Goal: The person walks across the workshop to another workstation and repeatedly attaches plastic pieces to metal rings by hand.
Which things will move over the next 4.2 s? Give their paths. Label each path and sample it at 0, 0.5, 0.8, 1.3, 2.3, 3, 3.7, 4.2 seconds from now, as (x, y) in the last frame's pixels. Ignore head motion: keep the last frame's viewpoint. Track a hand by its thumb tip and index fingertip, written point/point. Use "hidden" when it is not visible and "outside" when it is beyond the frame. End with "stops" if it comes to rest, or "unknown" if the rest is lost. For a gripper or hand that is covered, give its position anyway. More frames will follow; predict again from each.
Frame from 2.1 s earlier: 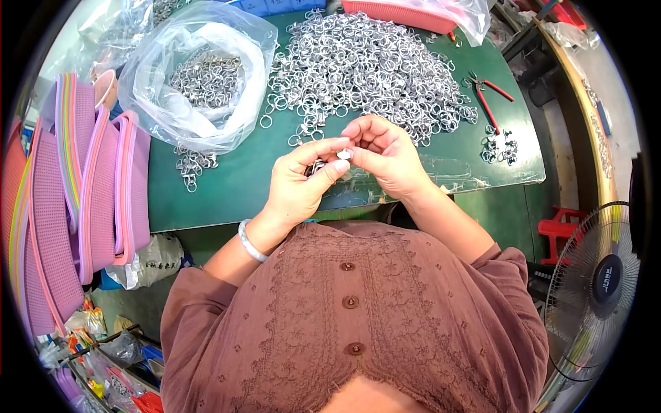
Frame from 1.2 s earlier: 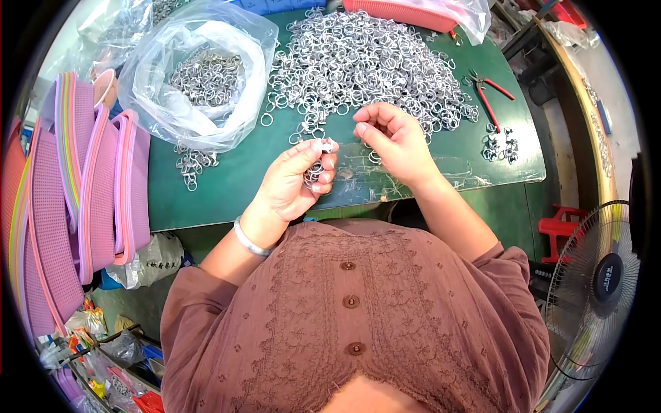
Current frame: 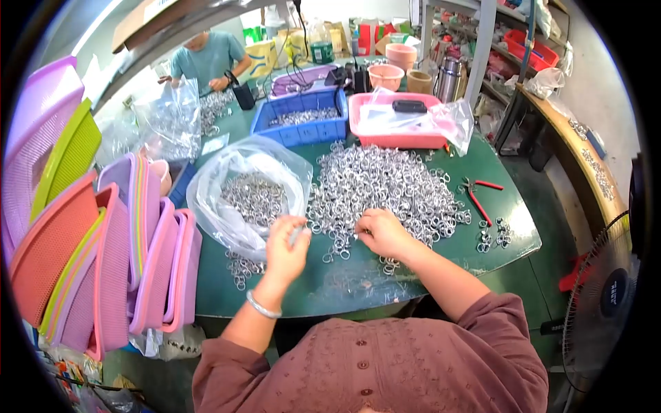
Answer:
silver metal ring: (356, 235) (356, 254) (356, 256) (355, 255) (264, 267) hidden hidden hidden
left hand: (306, 233)/(303, 223) (351, 256)/(353, 253) (348, 258)/(353, 253) (346, 258)/(351, 255) (264, 269)/(266, 272) (310, 271)/(310, 272) (363, 256)/(363, 259) (363, 255)/(367, 260)
right hand: (361, 235)/(361, 234) (361, 253)/(362, 255) (365, 258)/(363, 258) (364, 257)/(363, 259) (397, 257)/(397, 255) (381, 266)/(379, 262) (374, 261)/(371, 249) (372, 265)/(367, 252)

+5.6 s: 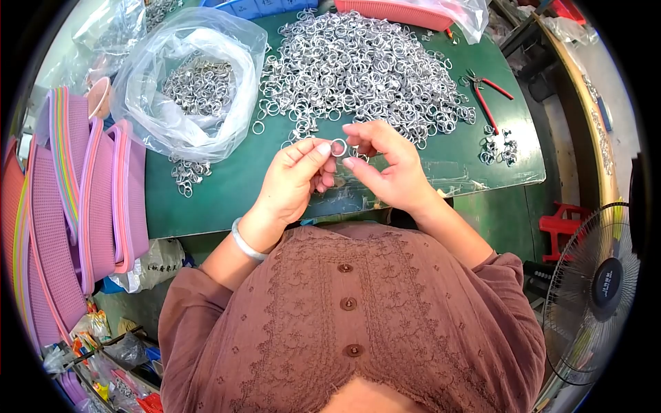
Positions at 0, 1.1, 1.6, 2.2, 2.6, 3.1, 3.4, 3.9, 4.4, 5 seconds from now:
silver metal ring: (338, 148) (313, 170) hidden hidden hidden hidden hidden hidden hidden hidden
silver metal ring: hidden (351, 151) (344, 159) (344, 157) (343, 158) (327, 153) (325, 154) hidden hidden hidden
left hand: (326, 147)/(337, 151) (313, 152)/(327, 153) (337, 158)/(339, 161) (331, 155)/(339, 158) (332, 155)/(340, 156) (319, 152)/(336, 150) (318, 153)/(335, 150) (310, 152)/(327, 155) (320, 159)/(331, 161) (329, 166)/(337, 166)
right hand: (353, 160)/(349, 135) (359, 155)/(358, 144) (348, 167)/(347, 153) (348, 166)/(349, 152) (347, 168)/(349, 153) (357, 159)/(358, 142) (371, 150)/(365, 137) (357, 166)/(366, 151) (356, 165)/(358, 148) (350, 171)/(350, 141)

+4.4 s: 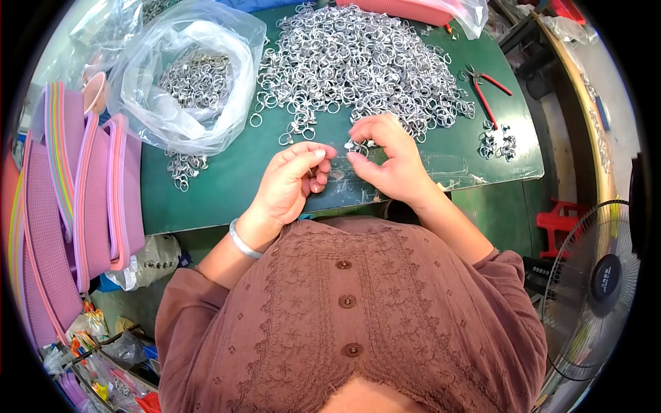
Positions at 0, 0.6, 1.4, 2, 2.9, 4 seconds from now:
silver metal ring: (351, 146) (344, 152) (342, 154) (325, 150) hidden hidden
silver metal ring: hidden hidden hidden hidden (354, 149) (345, 161)
left hand: (319, 150)/(331, 153) (330, 158)/(337, 158) (332, 153)/(340, 152) (314, 148)/(334, 151) (310, 153)/(326, 159) (340, 163)/(342, 164)

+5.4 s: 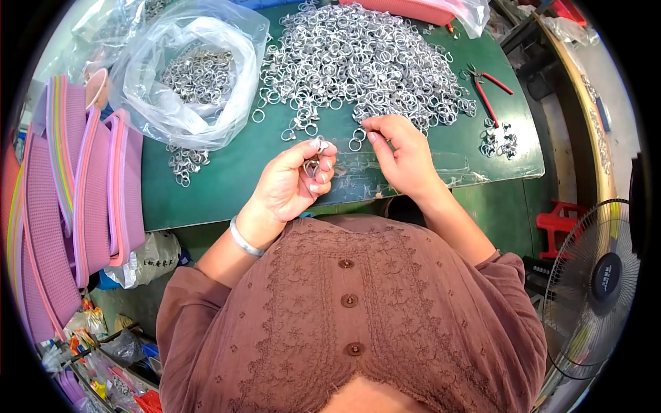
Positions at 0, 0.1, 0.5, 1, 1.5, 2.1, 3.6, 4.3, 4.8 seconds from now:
silver metal ring: (355, 145) (355, 145) (355, 143) (347, 142) (346, 145) (338, 142) hidden hidden hidden
silver metal ring: hidden hidden hidden hidden hidden hidden (348, 133) (348, 146) (341, 146)
left hand: (314, 141)/(328, 151) (311, 142)/(326, 150) (299, 137)/(326, 145) (312, 142)/(328, 152) (333, 148)/(336, 153) (327, 143)/(340, 143) (313, 145)/(328, 150) (335, 150)/(339, 150) (331, 145)/(342, 144)
right hand: (372, 136)/(369, 129) (370, 140)/(369, 133) (352, 146)/(365, 138) (353, 147)/(358, 143) (353, 155)/(359, 149) (355, 153)/(356, 123) (355, 137)/(362, 133) (351, 153)/(357, 135) (353, 154)/(354, 120)

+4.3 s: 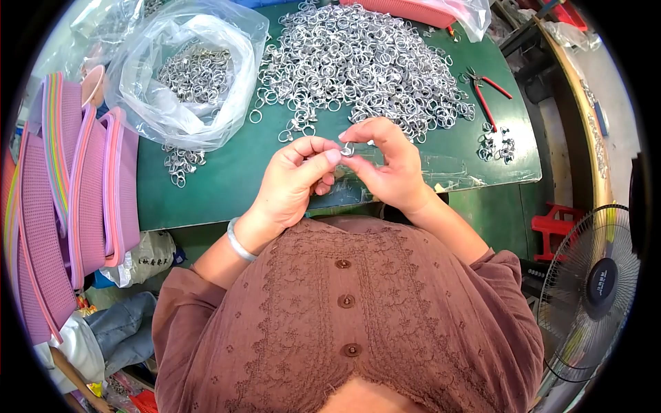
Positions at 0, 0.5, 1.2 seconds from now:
silver metal ring: (347, 150) (339, 149) (323, 154)
left hand: (334, 153)/(338, 154) (330, 149)/(340, 147) (317, 147)/(334, 146)
right hand: (350, 157)/(356, 139) (352, 158)/(354, 124) (374, 132)/(373, 115)

